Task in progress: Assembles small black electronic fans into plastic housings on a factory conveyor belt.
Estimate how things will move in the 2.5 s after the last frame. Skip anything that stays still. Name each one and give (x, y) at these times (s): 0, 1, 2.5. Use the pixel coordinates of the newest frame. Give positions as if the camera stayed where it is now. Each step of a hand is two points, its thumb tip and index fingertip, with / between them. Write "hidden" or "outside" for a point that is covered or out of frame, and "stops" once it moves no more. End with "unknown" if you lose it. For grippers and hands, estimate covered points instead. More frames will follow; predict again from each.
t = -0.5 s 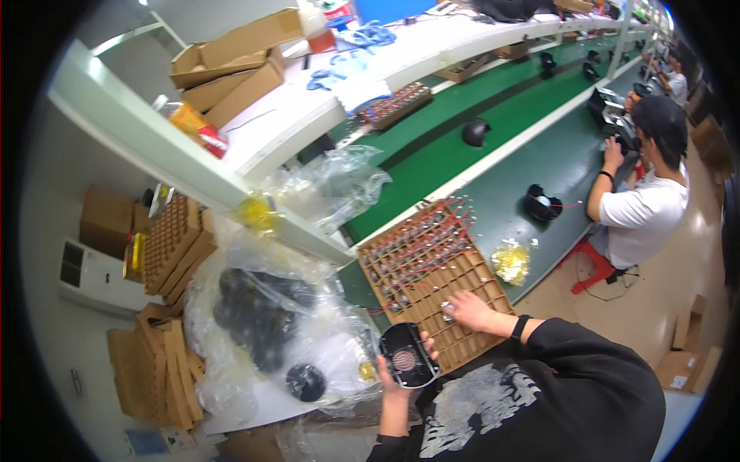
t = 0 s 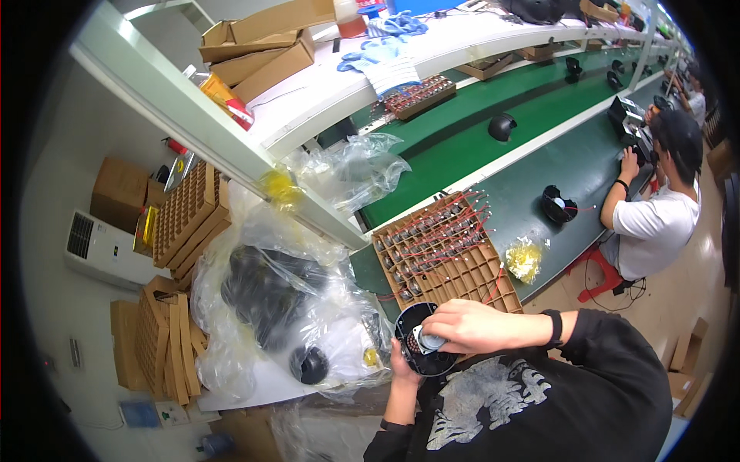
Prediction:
black plastic housing: (423, 341) (436, 339) (523, 197)
small silver wired component: (429, 340) (431, 339) (527, 197)
left hand: (388, 338)/(419, 320) (399, 330)/(431, 311) (348, 356)/(335, 354)
right hand: (447, 349)/(432, 333) (445, 352)/(441, 335) (535, 208)/(533, 209)

